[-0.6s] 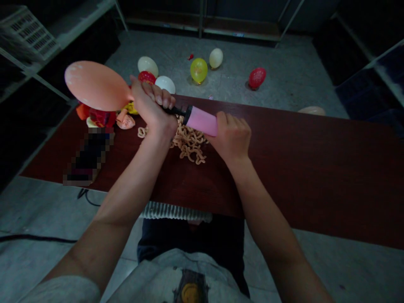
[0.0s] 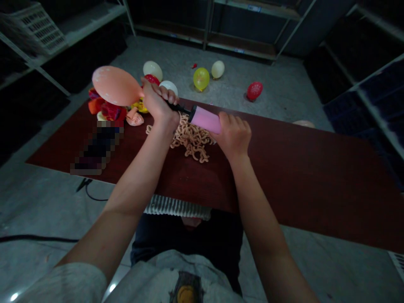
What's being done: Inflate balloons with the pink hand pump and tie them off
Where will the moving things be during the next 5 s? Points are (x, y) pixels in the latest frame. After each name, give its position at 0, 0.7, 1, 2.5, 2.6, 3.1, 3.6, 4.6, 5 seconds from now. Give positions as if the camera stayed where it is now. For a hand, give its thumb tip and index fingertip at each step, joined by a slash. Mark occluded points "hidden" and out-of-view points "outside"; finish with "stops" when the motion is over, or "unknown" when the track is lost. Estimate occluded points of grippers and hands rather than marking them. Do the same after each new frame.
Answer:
peach balloon: (116, 86) (90, 93) (99, 92) (95, 94) (97, 94) (112, 89) (120, 90) (112, 86) (108, 84)
pink and black hand pump: (198, 116) (213, 117) (214, 119) (216, 121) (217, 121) (212, 119) (199, 122) (218, 120) (205, 123)
left hand: (130, 76)/(155, 95) (101, 68)/(131, 86) (116, 71)/(136, 88) (121, 77)/(136, 94) (122, 77)/(137, 94) (138, 73)/(159, 98) (144, 78)/(165, 102) unknown
right hand: (213, 127)/(220, 117) (228, 125)/(236, 117) (227, 127)/(235, 120) (231, 128)/(238, 122) (231, 129)/(238, 123) (224, 129)/(231, 121) (205, 132)/(216, 126) (230, 127)/(240, 120) (212, 135)/(223, 128)

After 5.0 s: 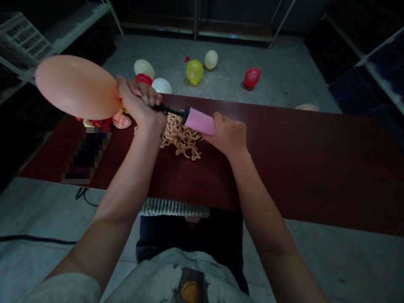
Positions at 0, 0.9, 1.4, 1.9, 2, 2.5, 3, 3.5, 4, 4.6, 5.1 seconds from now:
peach balloon: (78, 88) (71, 94) (46, 94) (74, 80) (72, 74) (69, 87) (46, 99) (57, 95) (76, 86) (54, 94) (35, 93)
pink and black hand pump: (193, 119) (191, 117) (204, 117) (185, 119) (185, 119) (180, 116) (198, 114) (200, 115) (188, 118) (197, 117) (198, 118)
left hand: (117, 76)/(135, 96) (115, 81)/(123, 95) (85, 74)/(103, 91) (120, 71)/(140, 96) (123, 69)/(143, 97) (115, 76)/(131, 95) (85, 81)/(102, 93) (92, 77)/(111, 95) (123, 73)/(147, 98) (102, 80)/(117, 96) (69, 73)/(93, 93)
right hand: (203, 130)/(215, 121) (201, 127)/(214, 119) (214, 124)/(226, 117) (195, 134)/(207, 121) (193, 133)/(206, 121) (192, 129)/(204, 117) (209, 125)/(222, 114) (211, 126)/(222, 114) (198, 129)/(209, 119) (209, 124)/(221, 115) (207, 129)/(220, 121)

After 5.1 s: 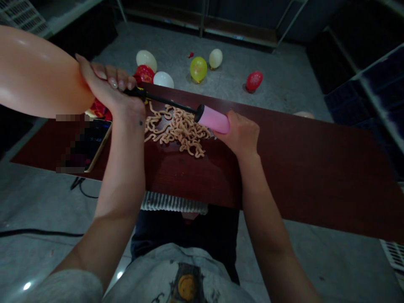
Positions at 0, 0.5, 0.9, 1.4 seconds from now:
peach balloon: (39, 72) (88, 58) (83, 69) (50, 75)
pink and black hand pump: (205, 115) (193, 116) (191, 115) (202, 115)
left hand: (77, 55)/(101, 79) (133, 61)/(151, 90) (130, 55)/(151, 90) (100, 50)/(122, 87)
right hand: (212, 127)/(226, 120) (201, 132)/(214, 120) (200, 128)/(213, 122) (212, 126)/(226, 117)

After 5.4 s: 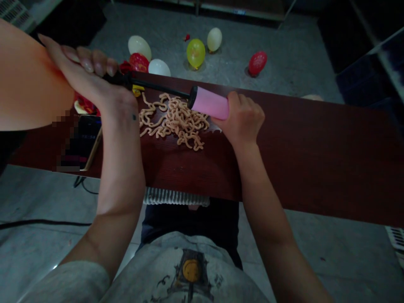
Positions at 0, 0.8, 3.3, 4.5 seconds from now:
peach balloon: (30, 84) (35, 51) (12, 74) (36, 53)
pink and black hand pump: (199, 100) (183, 97) (207, 100) (188, 99)
left hand: (46, 39)/(73, 65) (105, 46)/(126, 70) (62, 49)/(86, 69) (104, 44)/(127, 71)
right hand: (213, 110)/(227, 102) (200, 112)/(212, 101) (222, 108)/(237, 101) (200, 113)/(215, 105)

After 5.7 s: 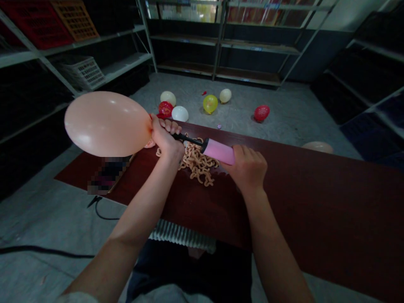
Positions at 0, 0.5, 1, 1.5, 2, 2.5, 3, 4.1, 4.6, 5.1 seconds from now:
peach balloon: (108, 124) (112, 117) (92, 123) (84, 126) (120, 116) (94, 119) (80, 125) (99, 121) (80, 128) (114, 115)
pink and black hand pump: (210, 148) (205, 147) (212, 145) (219, 148) (205, 149) (210, 145) (220, 146) (206, 145) (220, 147) (206, 149)
left hand: (146, 105)/(163, 128) (158, 108)/(173, 129) (134, 107)/(155, 123) (131, 111)/(143, 124) (165, 105)/(176, 130) (143, 101)/(161, 122) (121, 108)/(149, 120) (146, 102)/(162, 124) (135, 105)/(147, 123) (155, 108)/(170, 130)
right hand: (223, 157)/(232, 153) (213, 156)/(224, 152) (226, 153)/(235, 147) (231, 156)/(241, 150) (213, 161)/(223, 154) (222, 153)/(231, 148) (234, 153)/(242, 147) (220, 153)/(227, 147) (234, 153)/(244, 149) (216, 159)/(227, 154)

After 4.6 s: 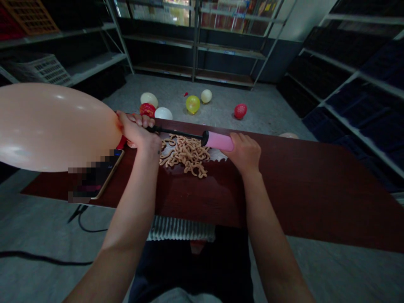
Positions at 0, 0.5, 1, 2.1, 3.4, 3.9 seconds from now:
peach balloon: (56, 127) (99, 109) (92, 102) (75, 128) (57, 135) (83, 105)
pink and black hand pump: (210, 139) (197, 142) (193, 141) (208, 141) (213, 139) (194, 143)
left hand: (120, 101)/(133, 121) (143, 103)/(160, 125) (146, 100)/(159, 124) (135, 106)/(149, 124) (124, 107)/(138, 125) (152, 108)/(164, 127)
right hand: (222, 144)/(231, 140) (207, 152)/(217, 146) (202, 149)/(211, 145) (219, 151)/(227, 144) (229, 144)/(233, 139) (201, 153)/(212, 148)

